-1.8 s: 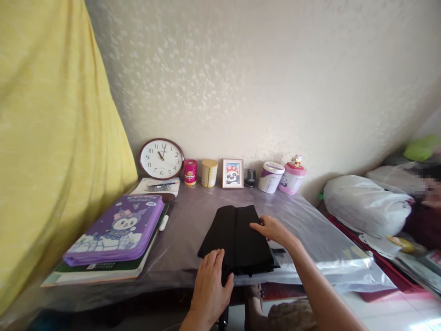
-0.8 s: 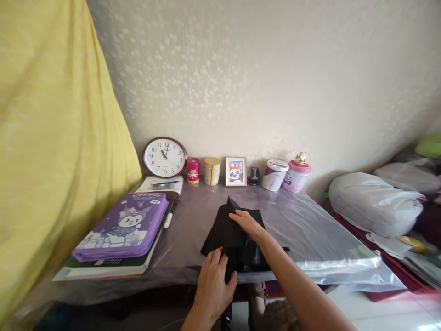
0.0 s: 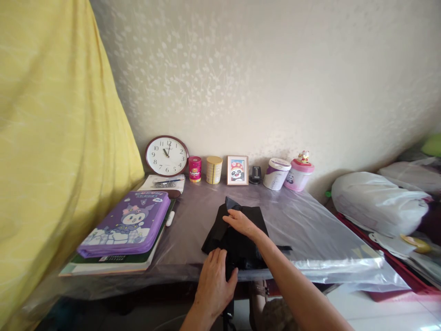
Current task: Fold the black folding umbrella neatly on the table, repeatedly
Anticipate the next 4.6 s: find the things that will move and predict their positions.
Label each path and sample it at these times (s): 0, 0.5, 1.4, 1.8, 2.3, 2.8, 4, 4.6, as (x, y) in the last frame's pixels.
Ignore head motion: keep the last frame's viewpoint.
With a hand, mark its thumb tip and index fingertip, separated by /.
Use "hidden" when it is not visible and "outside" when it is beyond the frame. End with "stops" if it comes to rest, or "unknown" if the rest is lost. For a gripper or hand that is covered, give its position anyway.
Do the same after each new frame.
left hand: (231, 266)/(227, 253) (233, 264)/(235, 247) stops
right hand: (224, 217)/(230, 222) (221, 226)/(214, 225) (226, 207)/(223, 205) (235, 211)/(233, 207) (254, 218)/(258, 223) (245, 214)/(244, 215) (219, 212)/(219, 211) (217, 222)/(210, 222)

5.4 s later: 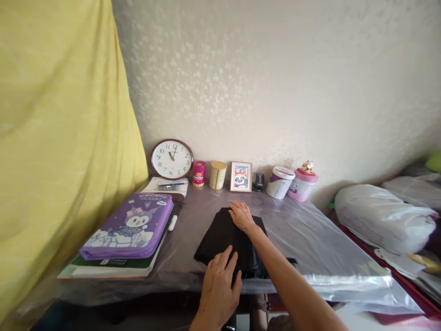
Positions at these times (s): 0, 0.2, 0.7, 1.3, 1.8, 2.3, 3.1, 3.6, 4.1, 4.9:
left hand: (236, 272)/(239, 253) (236, 272)/(237, 251) (235, 271)/(235, 249) (234, 271)/(234, 249) (233, 271)/(232, 249) (232, 273)/(232, 253) (228, 269)/(228, 255) (234, 270)/(238, 252) (234, 272)/(239, 253) (234, 272)/(236, 250)
right hand: (229, 212)/(226, 209) (223, 222)/(221, 224) (231, 227)/(226, 223) (260, 225)/(262, 230) (253, 224)/(252, 226) (235, 213)/(234, 215) (220, 221)/(218, 216) (220, 233)/(215, 234) (228, 215)/(225, 211) (220, 232)/(218, 239)

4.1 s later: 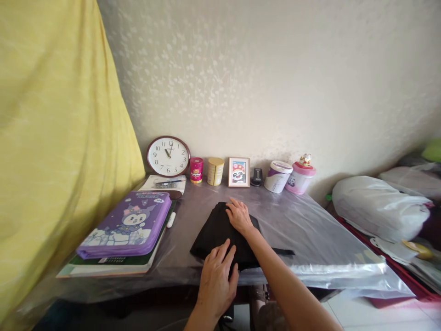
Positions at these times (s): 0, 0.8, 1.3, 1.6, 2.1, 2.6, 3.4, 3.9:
left hand: (233, 265)/(237, 246) (232, 264)/(234, 244) (232, 264)/(234, 245) (233, 264)/(235, 245) (232, 262)/(235, 244) (233, 262)/(236, 246) (229, 265)/(229, 252) (231, 266)/(230, 243)
right hand: (226, 210)/(223, 206) (218, 226)/(216, 233) (254, 218)/(254, 216) (252, 221)/(253, 220) (251, 226)/(252, 228) (248, 216)/(245, 217) (224, 212)/(224, 212) (221, 214)/(220, 209)

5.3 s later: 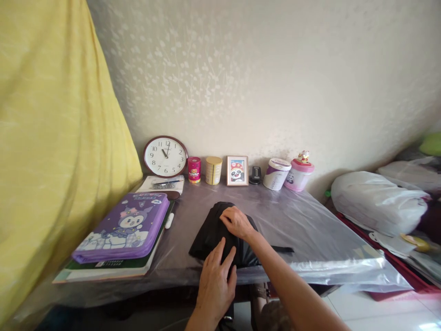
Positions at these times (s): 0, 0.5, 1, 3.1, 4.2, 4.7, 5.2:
black folding umbrella: (227, 236) (229, 235) (230, 236) (237, 234) (242, 241) (236, 245) (234, 247)
left hand: (230, 265)/(235, 247) (229, 268)/(236, 248) (225, 278)/(234, 249) (233, 271)/(217, 243) (231, 266)/(217, 244) (239, 274)/(219, 254) unknown
right hand: (223, 214)/(220, 216) (238, 213)/(231, 208) (237, 215)/(228, 211) (250, 244)/(246, 233) (240, 217)/(238, 215) (216, 227)/(215, 217) (215, 230)/(207, 231)

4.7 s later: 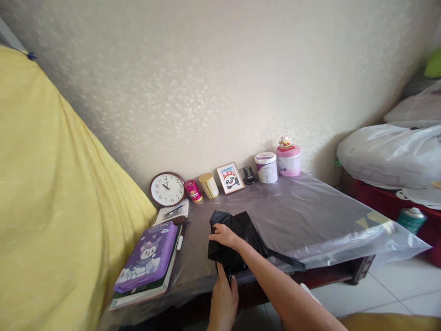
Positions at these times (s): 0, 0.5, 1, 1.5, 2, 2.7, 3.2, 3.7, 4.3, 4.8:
black folding umbrella: (232, 249) (230, 251) (230, 250) (229, 244) (227, 243) (226, 245) (229, 244) (225, 244) (222, 246) (220, 247)
right hand: (210, 238)/(211, 229) (209, 241)/(205, 244) (212, 250)/(206, 254) (217, 242)/(213, 245) (215, 225)/(213, 224) (229, 216)/(230, 212) (241, 221)/(244, 221) (224, 221)/(226, 221) (208, 227)/(209, 225) (206, 230)/(206, 231)

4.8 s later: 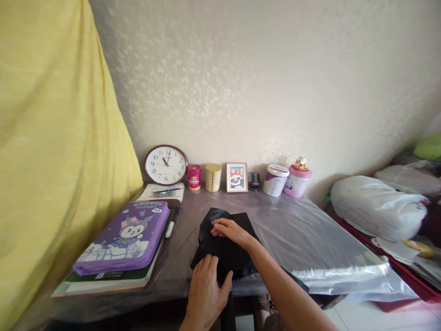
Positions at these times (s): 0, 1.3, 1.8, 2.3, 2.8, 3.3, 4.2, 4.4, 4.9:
left hand: (225, 270)/(220, 262) (225, 266)/(229, 261) (224, 267)/(230, 263) (225, 267)/(229, 262) (228, 271)/(228, 262) (227, 271)/(228, 261) (227, 273)/(224, 264) (227, 274)/(224, 266) (225, 272)/(224, 268)
right hand: (214, 225)/(210, 226) (214, 221)/(211, 220) (203, 248)/(203, 254) (219, 227)/(214, 224) (249, 219)/(249, 217) (243, 234)/(245, 233) (219, 218)/(218, 218) (215, 222)/(215, 221) (214, 224)/(213, 224)

